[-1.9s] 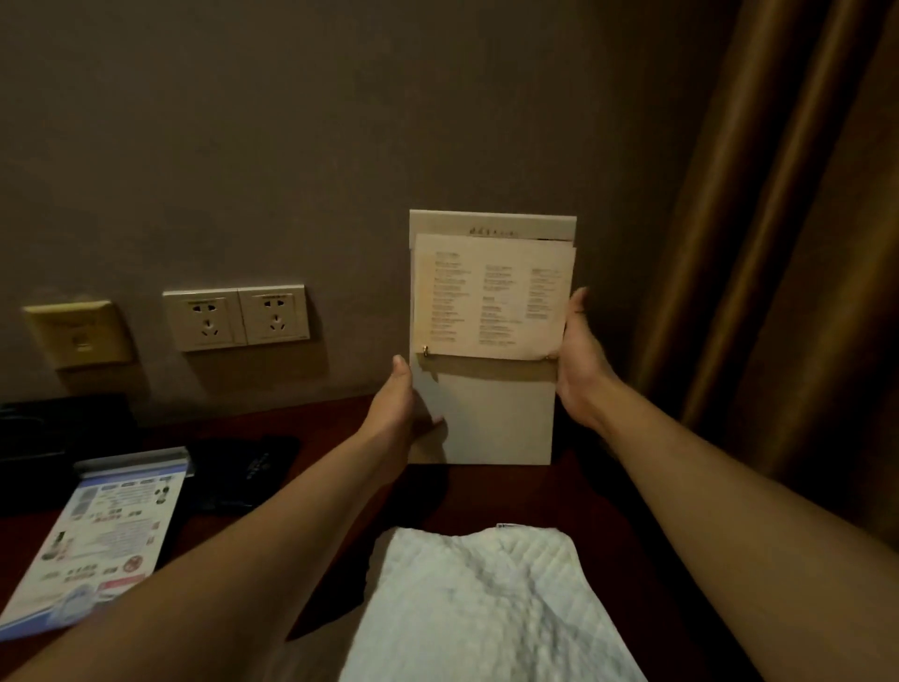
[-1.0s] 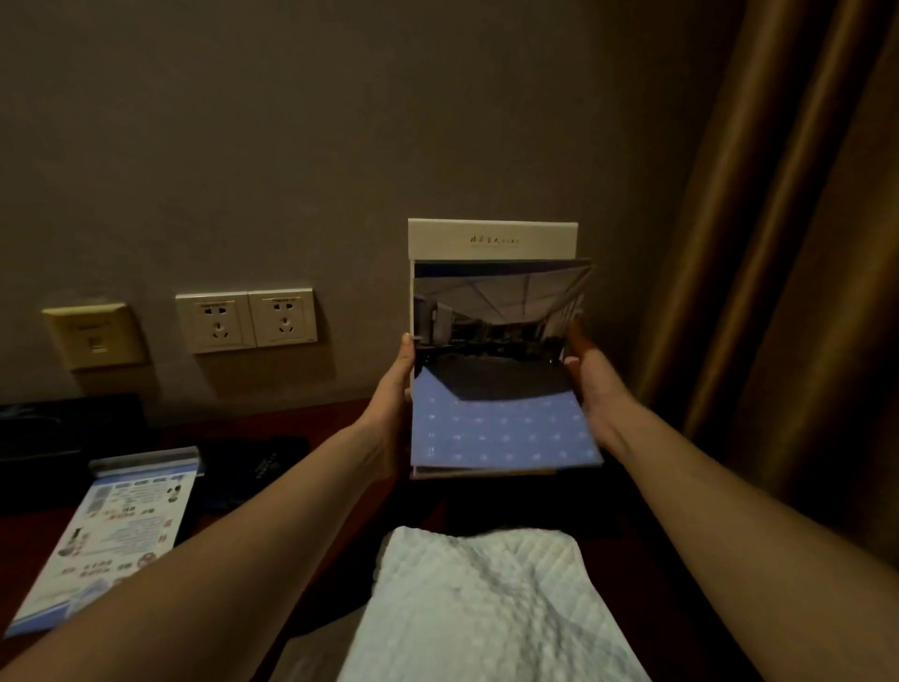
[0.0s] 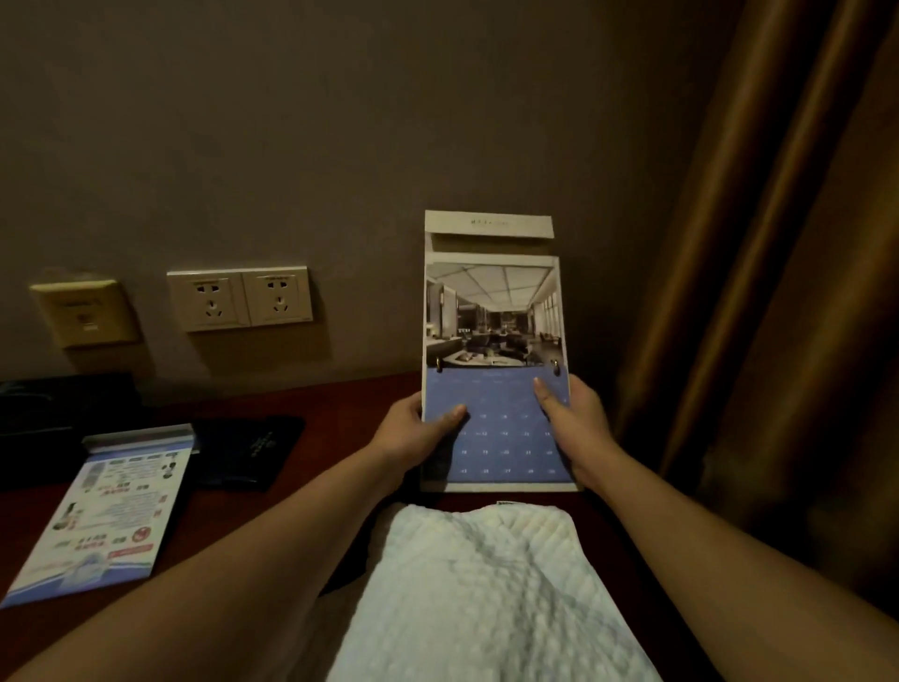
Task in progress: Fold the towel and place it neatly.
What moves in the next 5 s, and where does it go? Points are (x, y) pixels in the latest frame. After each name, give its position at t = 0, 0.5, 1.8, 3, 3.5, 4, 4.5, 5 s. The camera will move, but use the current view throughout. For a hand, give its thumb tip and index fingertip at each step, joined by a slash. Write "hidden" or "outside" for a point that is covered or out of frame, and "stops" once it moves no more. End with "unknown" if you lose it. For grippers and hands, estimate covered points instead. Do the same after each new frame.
desk calendar: (496, 359) (494, 362) (488, 339) (505, 318) (510, 322) (508, 322) (513, 319) (541, 315)
left hand: (464, 407)/(456, 405) (469, 411)/(456, 392) (440, 223)/(416, 206) (452, 208)/(457, 221) (461, 359)/(464, 364) (490, 409)/(472, 396) (462, 439)/(453, 397) (491, 433)/(485, 412)
right hand: (537, 377)/(535, 375) (534, 386)/(532, 386) (526, 330)/(537, 336) (545, 322)/(559, 331) (548, 362)/(546, 366) (540, 362)/(555, 366) (501, 421)/(538, 380) (547, 400)/(612, 382)

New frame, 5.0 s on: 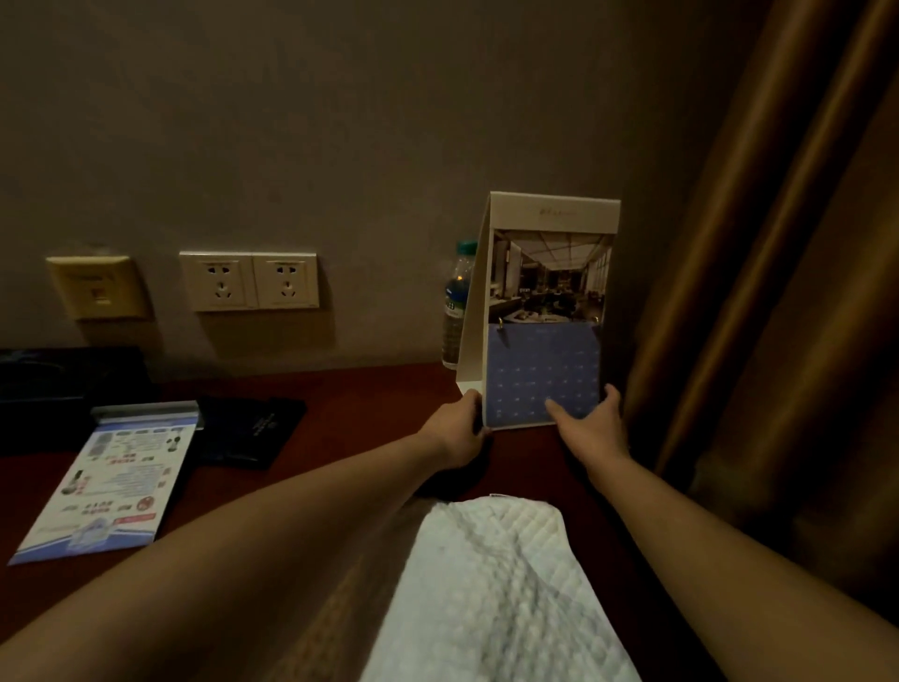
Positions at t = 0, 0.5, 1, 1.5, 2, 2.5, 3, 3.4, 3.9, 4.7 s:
acrylic sign holder: (115, 481) (115, 481) (115, 481) (130, 457) (200, 424) (328, 385) (391, 358) (422, 346) stops
flat black pad: (247, 432) (247, 432) (247, 432) (221, 435) (269, 424) (400, 387) (410, 401) (419, 413) stops
white textured towel: (478, 598) (478, 598) (478, 598) (478, 598) (478, 598) (478, 598) (478, 598) (478, 598) (478, 598) outside
left hand: (489, 427)/(484, 406) (492, 429)/(483, 406) (385, 431)/(379, 407) (176, 497)/(89, 423) (238, 443)/(173, 389) (354, 396)/(313, 366) (381, 299)/(373, 312) (391, 390)/(399, 355) (374, 417)/(379, 366) outside/(316, 589)
right hand: (545, 399)/(610, 385) (545, 411)/(585, 395) (430, 427)/(417, 410) (186, 476)/(235, 413) (246, 467)/(287, 403) (381, 406)/(437, 402) (420, 366)/(404, 352) (433, 351)/(453, 334) (444, 382)/(444, 367) outside/(295, 628)

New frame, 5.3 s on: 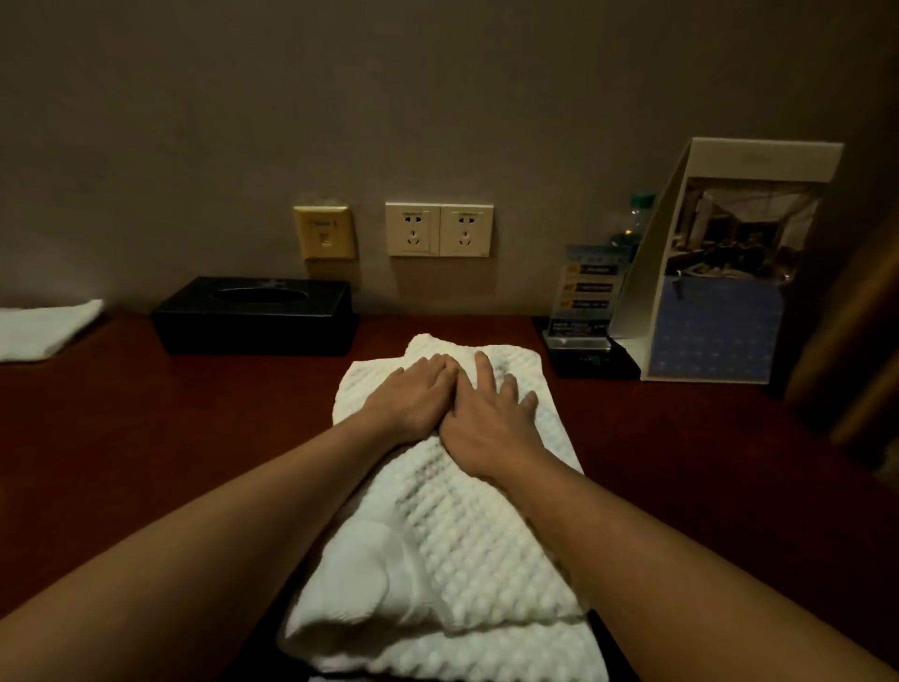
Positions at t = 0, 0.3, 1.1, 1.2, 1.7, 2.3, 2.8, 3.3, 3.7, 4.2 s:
white textured towel: (452, 513) (464, 451) (492, 536) (505, 573) (504, 611) (448, 452) (438, 477) (414, 615) (408, 648) (312, 544)
left hand: (453, 373)/(449, 366) (454, 332)/(453, 334) (488, 411)/(465, 403) (504, 440)/(480, 421) (504, 480)/(487, 433) (430, 332)/(433, 337) (431, 354)/(430, 351) (420, 472)/(416, 426) (404, 483)/(409, 445) (347, 452)/(346, 476)
right hand: (441, 401)/(453, 356) (450, 345)/(460, 318) (487, 434)/(482, 380) (505, 472)/(494, 406) (489, 516)/(495, 441) (430, 350)/(439, 320) (424, 379)/(434, 338) (408, 522)/(418, 439) (431, 491)/(414, 468) (265, 360)/(271, 318)

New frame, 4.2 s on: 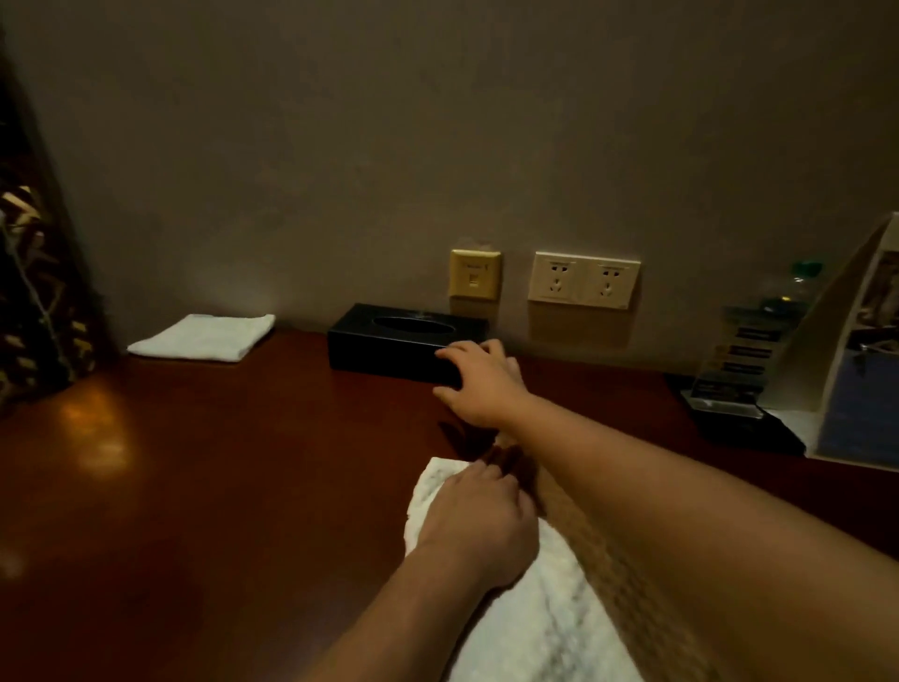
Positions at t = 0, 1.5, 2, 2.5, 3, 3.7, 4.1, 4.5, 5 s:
white textured towel: (541, 584) (541, 584) outside (446, 611) (439, 467) (444, 519) outside outside (433, 498)
black tissue box: (405, 345) (603, 363) (611, 364) stops
left hand: (522, 483)/(513, 507) (485, 434)/(487, 407) (463, 513)/(462, 468) (439, 443)/(442, 414) (428, 357)/(432, 343) (424, 385)/(424, 369) (432, 486)/(433, 443) (436, 519)/(435, 467) (416, 383)/(415, 365)
right hand: (434, 385)/(437, 347) (643, 389)/(641, 347) (470, 613)/(495, 503) (442, 488)/(458, 436) (438, 371)/(443, 353) (434, 407)/(439, 383) (445, 524)/(449, 472) (448, 579)/(455, 510) (427, 404)/(431, 378)

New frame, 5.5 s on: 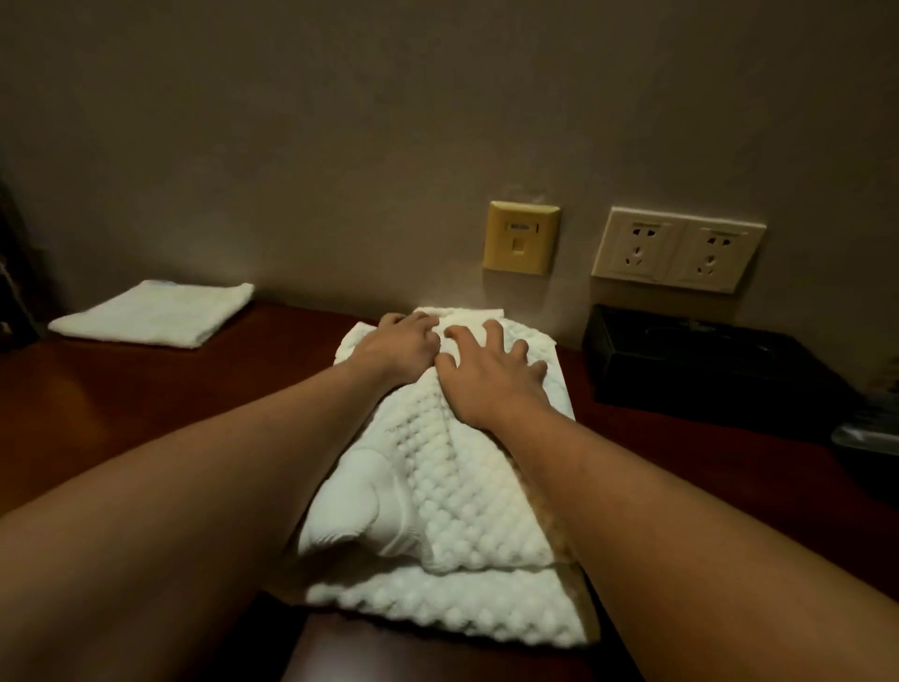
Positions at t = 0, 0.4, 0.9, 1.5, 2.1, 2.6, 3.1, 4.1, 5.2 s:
white textured towel: (447, 478) (411, 557) outside outside (382, 488) (377, 480) outside (238, 675) (282, 610)
left hand: (429, 335)/(434, 323) (390, 382)/(397, 357) (302, 633)/(333, 536) (303, 524)/(327, 460) (354, 336)/(363, 323) (336, 347)/(348, 332) (235, 482)/(263, 435) (235, 430)/(258, 397) (247, 404)/(266, 372)
right hand: (443, 349)/(451, 328) (403, 410)/(423, 377) outside/(353, 606) (277, 620)/(339, 517) (355, 351)/(378, 334) (350, 353)/(371, 336) (220, 550)/(283, 472) (213, 482)/(264, 431) (243, 435)/(287, 401)

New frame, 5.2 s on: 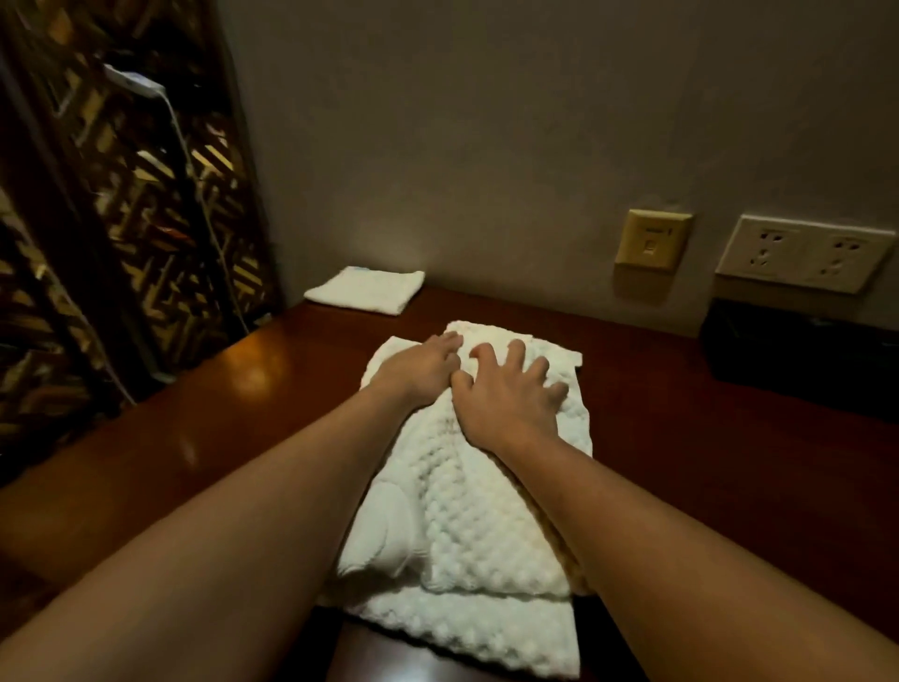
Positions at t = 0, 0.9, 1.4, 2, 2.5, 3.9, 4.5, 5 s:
white textured towel: (466, 495) (370, 672) (249, 603) (112, 573) (230, 603) (391, 572) (261, 472) (342, 504)
left hand: (452, 351)/(457, 333) (360, 459)/(375, 418) (245, 417)/(265, 387) (110, 398)/(141, 379) (238, 420)/(247, 386) (367, 404)/(374, 372) (233, 356)/(239, 334) (326, 367)/(322, 338)
right hand: (464, 367)/(480, 351) (361, 506)/(397, 453) (231, 450)/(278, 409) (94, 411)/(145, 384) (215, 454)/(247, 412) (370, 427)/(388, 401) (226, 344)/(249, 329) (329, 368)/(344, 351)

